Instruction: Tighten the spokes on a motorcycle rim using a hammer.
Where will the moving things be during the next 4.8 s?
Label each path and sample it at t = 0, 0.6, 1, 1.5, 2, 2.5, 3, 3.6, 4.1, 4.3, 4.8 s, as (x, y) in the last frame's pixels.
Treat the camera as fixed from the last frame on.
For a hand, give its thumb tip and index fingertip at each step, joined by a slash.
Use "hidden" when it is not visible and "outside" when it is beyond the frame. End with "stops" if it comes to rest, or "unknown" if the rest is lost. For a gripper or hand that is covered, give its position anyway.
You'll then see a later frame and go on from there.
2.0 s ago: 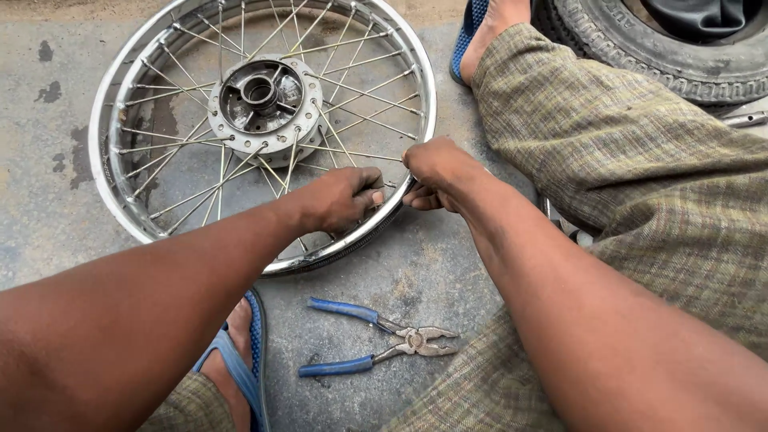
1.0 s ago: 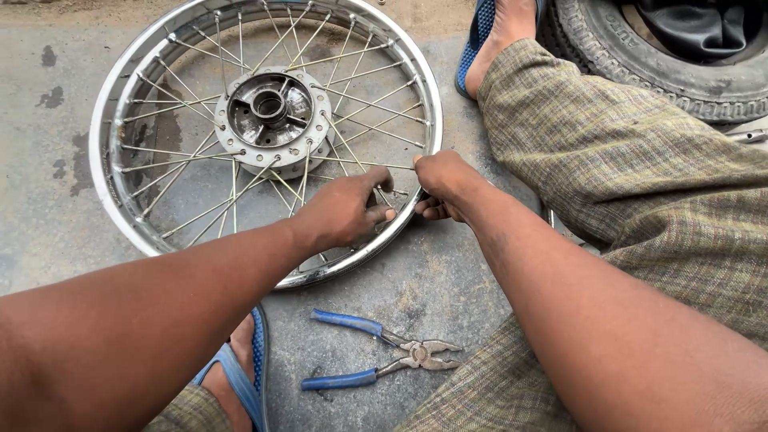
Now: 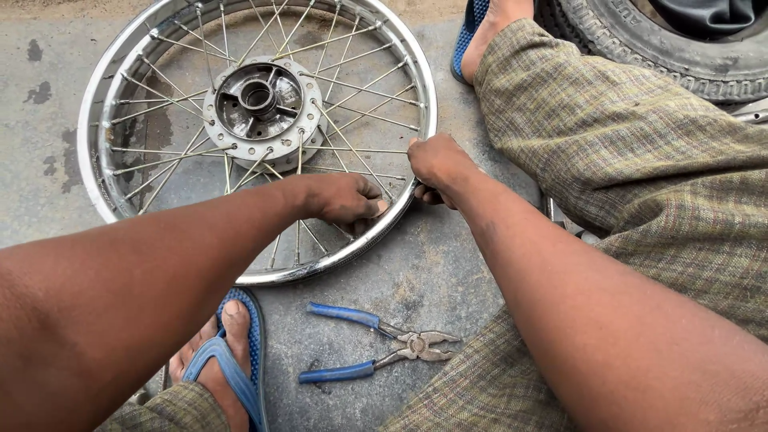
chrome spoked motorcycle wheel rim: (258, 122) (260, 127) (265, 126) (269, 126) (268, 126) (268, 124) (266, 127) (269, 119) (266, 125) (266, 132) (276, 123)
left hand: (388, 208)/(372, 224) (389, 207)/(377, 222) (388, 206)/(375, 222) (359, 184)/(347, 170) (360, 229)/(351, 231) (361, 226)/(357, 220) (367, 232)/(365, 226) (385, 188)/(374, 179) (366, 210)/(370, 218) (374, 205)/(371, 200) (384, 212)/(383, 217)
right hand: (412, 139)/(423, 165) (414, 144)/(433, 161) (415, 143)/(426, 166) (415, 145)/(431, 164) (415, 144)/(427, 165) (415, 145)/(432, 163) (403, 173)/(412, 204) (415, 151)/(422, 172) (413, 156)/(418, 175) (412, 160)/(420, 178) (428, 133)/(434, 156)

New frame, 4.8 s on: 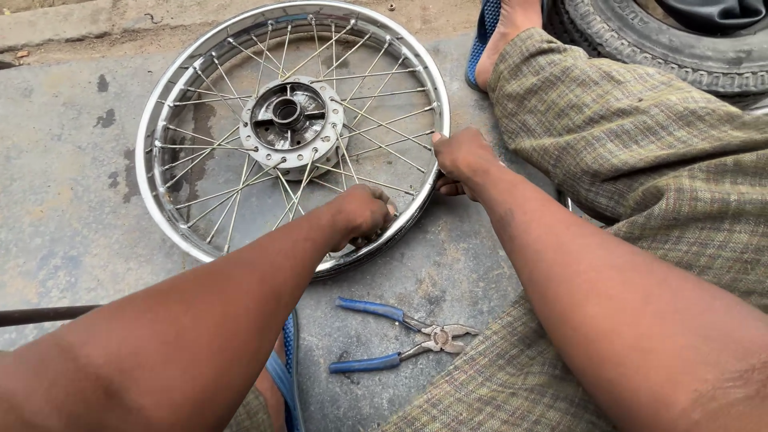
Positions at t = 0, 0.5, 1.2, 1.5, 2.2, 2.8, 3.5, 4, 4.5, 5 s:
left hand: (394, 212)/(394, 217) (401, 209)/(398, 227) (398, 207)/(393, 211) (398, 203)/(397, 206) (390, 216)/(384, 218) (395, 221)/(390, 219) (405, 188)/(401, 200) (418, 185)/(407, 197) (416, 179)/(411, 194) (384, 163)/(375, 154)

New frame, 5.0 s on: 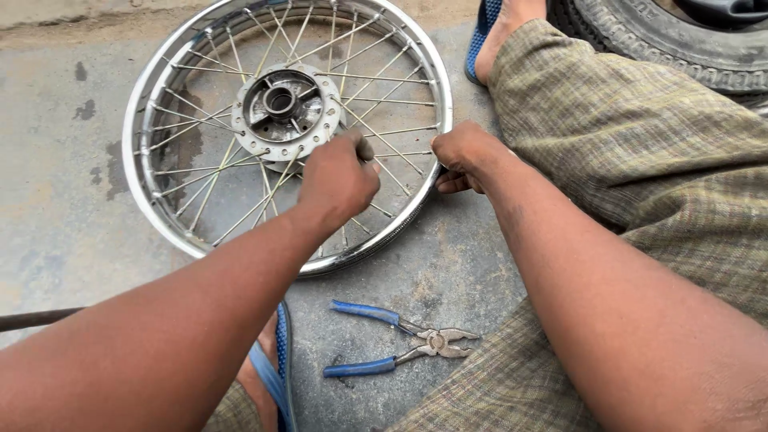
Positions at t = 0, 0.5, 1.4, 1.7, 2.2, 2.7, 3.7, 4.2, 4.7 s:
chrome spoked motorcycle wheel rim: (286, 124) (279, 125) (279, 131) stops
left hand: (375, 167)/(366, 157) (394, 203)/(389, 202) (398, 206)/(398, 193) (404, 155)/(387, 145) (393, 206)/(393, 215) (403, 191)/(399, 218) (394, 211)/(393, 211) (396, 208)/(380, 203) (390, 220)/(369, 239)
right hand: (433, 142)/(447, 152) (431, 143)/(444, 154) (430, 138)/(441, 152) (427, 133)/(434, 152) (426, 138)/(434, 154) (426, 140)/(432, 159) (422, 142)/(430, 156) (421, 141)/(428, 158) (414, 156)/(428, 181)

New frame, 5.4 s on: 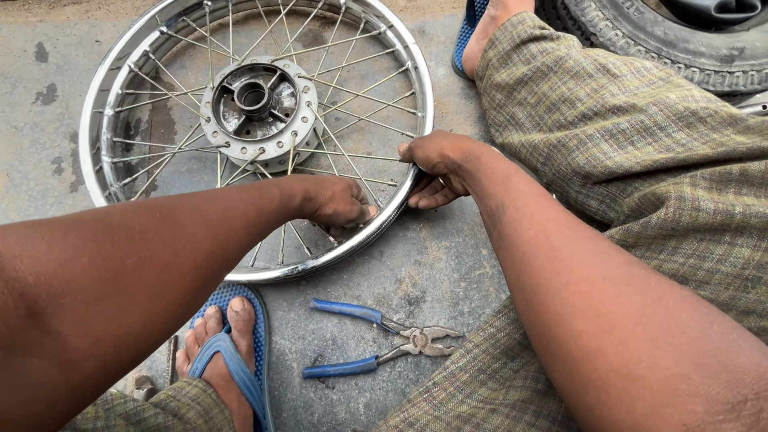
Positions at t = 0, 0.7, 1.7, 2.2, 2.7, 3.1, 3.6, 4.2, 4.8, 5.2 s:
chrome spoked motorcycle wheel rim: (256, 121) (256, 123) (263, 121) (263, 123) (264, 121) (256, 122) (262, 111) (258, 113) (255, 115) (269, 113)
left hand: (376, 214)/(354, 230) (364, 222)/(353, 232) (340, 241)/(333, 242) (352, 231)/(339, 235) (349, 232)/(333, 241) (348, 230)/(341, 231) (380, 135)/(367, 137) (383, 188)/(377, 210) (374, 197)/(377, 205) (365, 221)/(360, 184)
right hand: (404, 147)/(415, 172) (403, 149)/(417, 169) (406, 148)/(419, 172) (406, 150)/(424, 170) (406, 149)/(420, 173) (400, 173)/(409, 194) (420, 126)/(429, 141) stops

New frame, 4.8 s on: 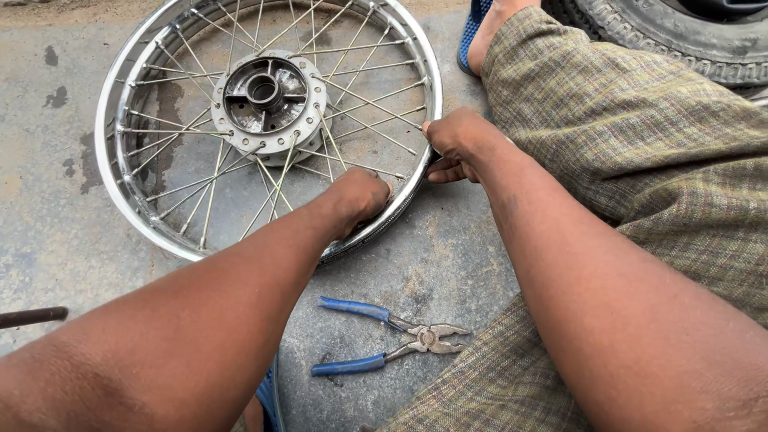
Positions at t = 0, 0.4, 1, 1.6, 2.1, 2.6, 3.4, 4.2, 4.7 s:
chrome spoked motorcycle wheel rim: (268, 114) (281, 111) (279, 117) (281, 120) (283, 108) (275, 95) (284, 98) (326, 114) (323, 101)
left hand: (386, 193)/(388, 201) (377, 217)/(372, 180) (384, 208)/(336, 189) (390, 206)/(350, 192) (401, 185)/(400, 190) (404, 170)/(396, 178) (413, 167)/(397, 184) (374, 136)/(358, 122) unknown
right hand: (425, 123)/(435, 141) (430, 121)/(438, 140) (429, 125)/(440, 143) (431, 126)/(445, 145) (454, 94)/(448, 94) (446, 101)/(446, 95) (448, 102)/(450, 97) (410, 168)/(429, 148) (379, 204)/(395, 169)

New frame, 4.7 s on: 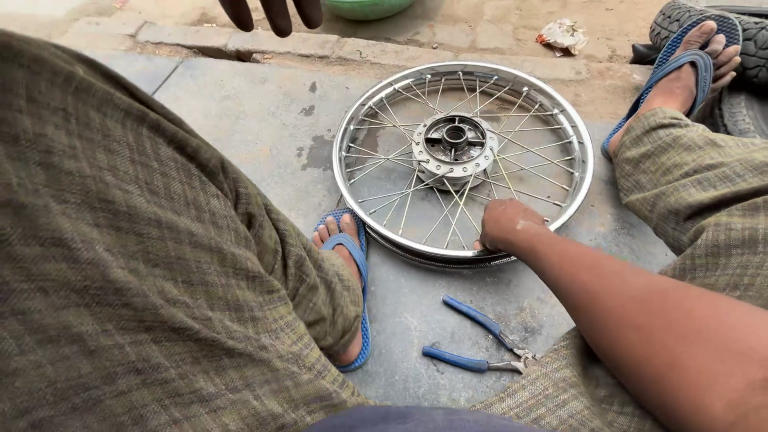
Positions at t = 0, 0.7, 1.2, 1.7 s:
right hand: (479, 247)/(497, 225) (476, 250)/(498, 240) (452, 251)/(481, 240) (459, 245)/(466, 239)

